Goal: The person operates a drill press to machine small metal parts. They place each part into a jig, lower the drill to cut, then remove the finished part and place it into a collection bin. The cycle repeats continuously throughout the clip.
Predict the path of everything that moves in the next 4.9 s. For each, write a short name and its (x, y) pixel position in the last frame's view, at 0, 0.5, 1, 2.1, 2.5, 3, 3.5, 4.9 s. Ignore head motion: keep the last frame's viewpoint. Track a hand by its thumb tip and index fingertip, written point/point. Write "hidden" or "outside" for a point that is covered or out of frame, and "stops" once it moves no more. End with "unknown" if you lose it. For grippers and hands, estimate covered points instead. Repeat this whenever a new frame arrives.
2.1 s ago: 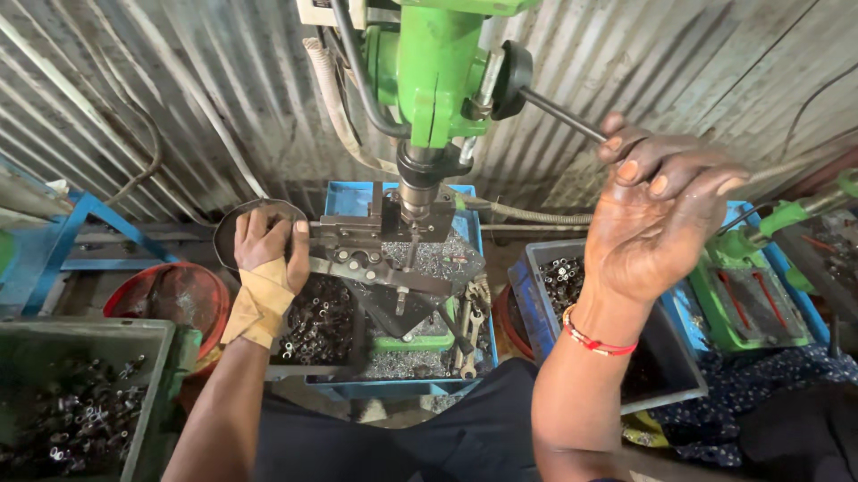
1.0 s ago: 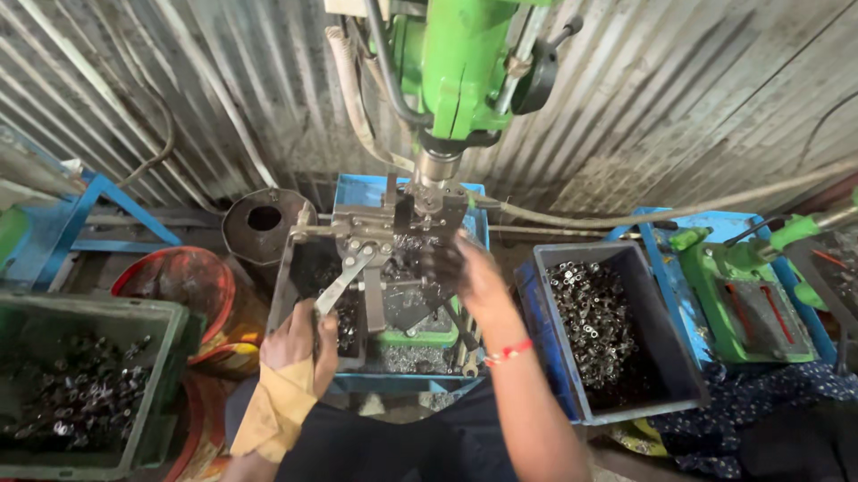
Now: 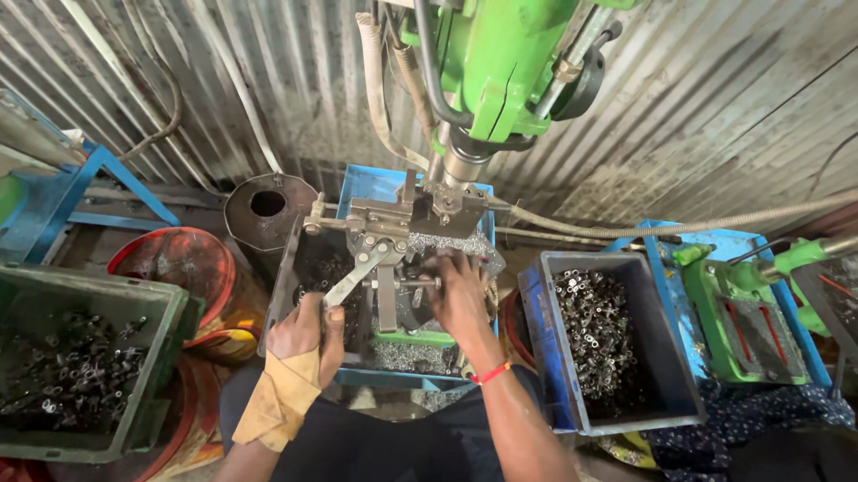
drill press feed handle: (609, 33) (609, 33) (609, 33) (631, 83) (645, 115) (640, 122) (620, 153) (607, 35)
steel toggle clamp lever: (351, 280) (350, 281) (345, 280) (350, 251) (350, 251) (353, 250) (352, 250) (350, 281)
left hand: (338, 309)/(327, 304) (338, 309)/(326, 304) (330, 303)/(322, 299) (327, 208)/(329, 209) (334, 200)/(327, 206) (339, 199)/(327, 206) (336, 198)/(327, 200) (345, 308)/(332, 299)
right hand: (439, 285)/(437, 262) (442, 278)/(442, 255) (439, 229)/(464, 218) outside outside/(769, 193) (838, 226)/(719, 226) (766, 267)/(672, 270) (409, 259)/(417, 248)

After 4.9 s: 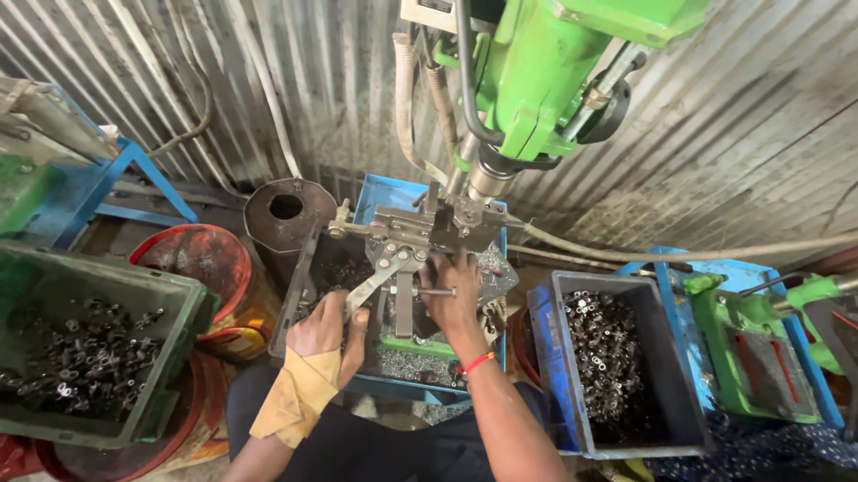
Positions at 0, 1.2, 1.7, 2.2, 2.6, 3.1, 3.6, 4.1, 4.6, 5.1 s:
drill press feed handle: (634, 63) (634, 63) (634, 63) (634, 63) (634, 63) (634, 63) (674, 52) (678, 131) (670, 143) (659, 152)
steel toggle clamp lever: (370, 285) (371, 286) (372, 284) (369, 286) (372, 283) (376, 258) stops
left hand: (363, 311)/(351, 302) (366, 313)/(347, 310) (364, 313)/(346, 312) (359, 312)/(348, 299) (358, 311)/(348, 300) (352, 219)/(352, 210) (364, 212)/(352, 212) stops
right hand: (425, 268)/(433, 258) (451, 268)/(459, 258) (462, 253)/(474, 238) (457, 256)/(462, 246) (461, 251)/(467, 240) (576, 185)/(568, 183) outside outside/(774, 203) (848, 240)/(753, 223) (823, 257)/(735, 237)

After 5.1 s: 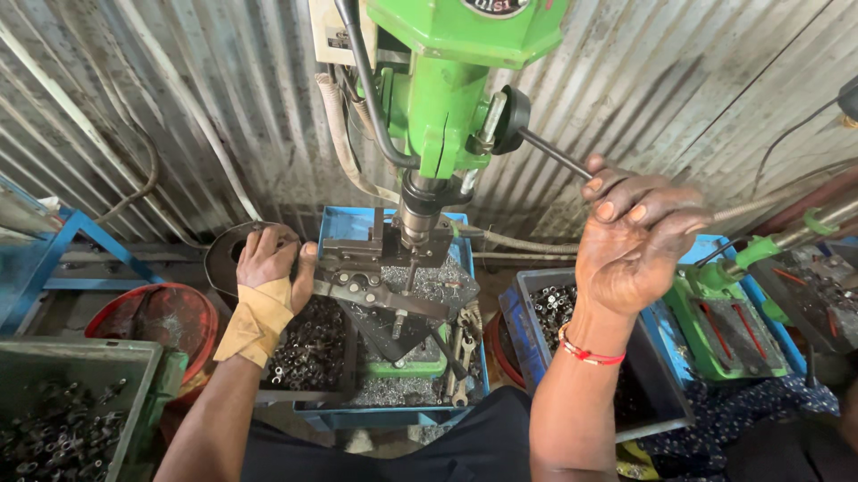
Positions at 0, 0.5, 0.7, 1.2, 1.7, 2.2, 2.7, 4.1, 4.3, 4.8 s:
drill press feed handle: (556, 155) (543, 180) (540, 142) (534, 79) stops
steel toggle clamp lever: (330, 289) (329, 290) (327, 295) (325, 320) (328, 318) (326, 318) (326, 318) (321, 310) stops
left hand: (313, 248)/(300, 250) (312, 247)/(301, 250) (303, 272)/(295, 256) (325, 346)/(310, 334) (325, 345)/(309, 339) (322, 345)/(309, 339) (323, 343)/(309, 341) (295, 320)/(287, 309) (292, 317)/(281, 294) (291, 316)/(283, 297)
right hand: (705, 228)/(637, 221) (659, 254)/(610, 253) (647, 220)/(633, 205) (432, 260)/(423, 257) (403, 333)/(406, 323) (410, 313)/(408, 289) (419, 268)/(422, 257) (413, 262)/(426, 252) (413, 263)/(431, 250) (419, 266)/(416, 261)

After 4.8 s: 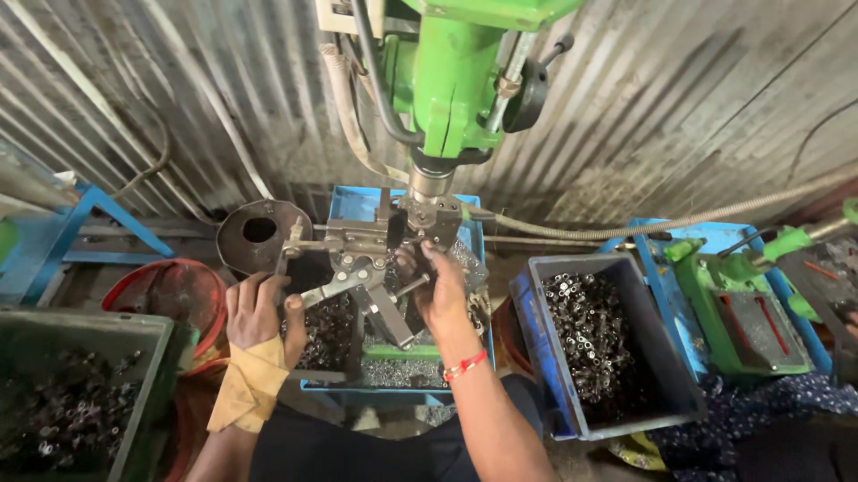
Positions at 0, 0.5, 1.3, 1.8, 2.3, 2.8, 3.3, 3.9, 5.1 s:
drill press feed handle: (554, 52) (554, 52) (554, 52) (554, 52) (629, 44) (596, 125) (591, 138) hidden hidden
steel toggle clamp lever: (323, 292) (325, 291) (326, 291) (332, 270) (331, 270) (333, 270) (331, 269) (326, 284) (312, 308)
left hand: (294, 297)/(286, 277) (293, 297)/(288, 281) (295, 295)/(294, 289) (310, 234)/(306, 231) (313, 232)/(303, 233) (312, 232)/(302, 231) (310, 232)/(301, 232) (300, 270)/(293, 238) (301, 347)/(287, 344)
right hand: (426, 249)/(423, 243) (425, 254)/(427, 251) (429, 253)/(421, 248) (521, 167)/(502, 173) outside (788, 201)/(731, 163) (756, 227)/(704, 199) (614, 195)/(612, 174) (409, 417)/(402, 403)

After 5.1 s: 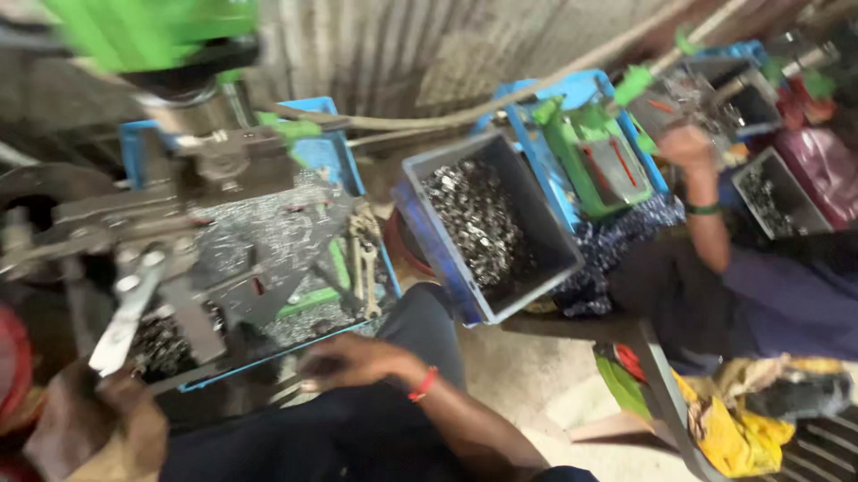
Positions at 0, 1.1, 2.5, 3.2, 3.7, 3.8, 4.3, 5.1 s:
steel toggle clamp lever: (123, 321) (88, 331) (122, 323) (132, 316) (133, 312) (132, 313) (132, 315) (136, 319)
handful of small metal parts: hidden hidden hidden (483, 265) (484, 262) (489, 262) (459, 214) (268, 226)
left hand: (125, 379)/(107, 378) (80, 398)/(77, 396) (109, 371)/(103, 375) (123, 355)/(108, 355) (124, 353)/(108, 352) (123, 355)/(107, 354) (122, 355)/(114, 354) (130, 365)/(114, 371)
right hand: (311, 386)/(300, 373) (455, 257)/(486, 227) (482, 296)/(469, 254) (478, 290)/(469, 259) (477, 280)/(479, 251) (481, 271)/(479, 246) (458, 236)/(450, 202) (284, 254)/(305, 213)

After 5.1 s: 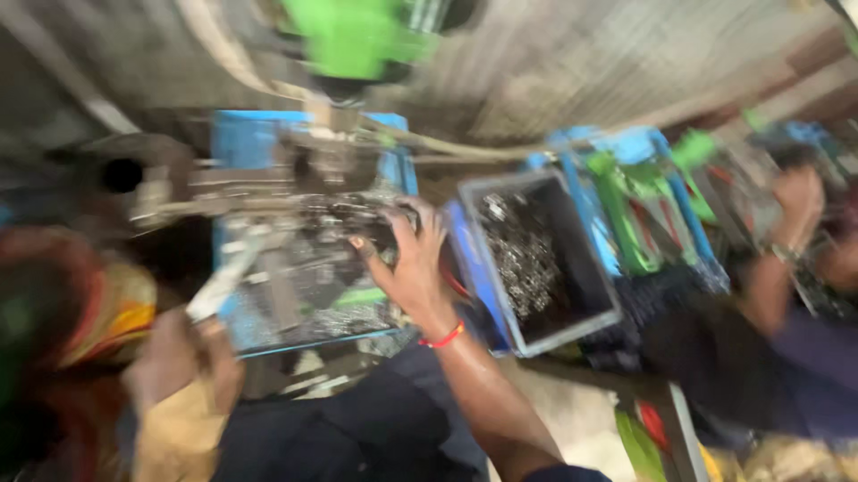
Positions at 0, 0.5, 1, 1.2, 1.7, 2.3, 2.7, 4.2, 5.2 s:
steel toggle clamp lever: (221, 281) (183, 283) (170, 282) (172, 281) (179, 281) (220, 277) (225, 275) stops
handful of small metal parts: hidden hidden hidden hidden hidden hidden hidden (515, 286) (416, 220)
left hand: (210, 321)/(194, 324) (188, 329)/(181, 325) (179, 322)/(169, 322) (182, 325)/(167, 325) (189, 318)/(170, 324) (210, 311)/(198, 320) (211, 310)/(199, 318) (220, 310)/(201, 323) (219, 312)/(203, 306)
right hand: (359, 248)/(384, 214) (502, 259)/(513, 240) (486, 266)/(496, 248) (490, 273)/(493, 258) (504, 305)/(492, 269) (511, 317)/(495, 273) (507, 307)/(497, 273) (516, 303)/(496, 275) (427, 201)/(436, 195)

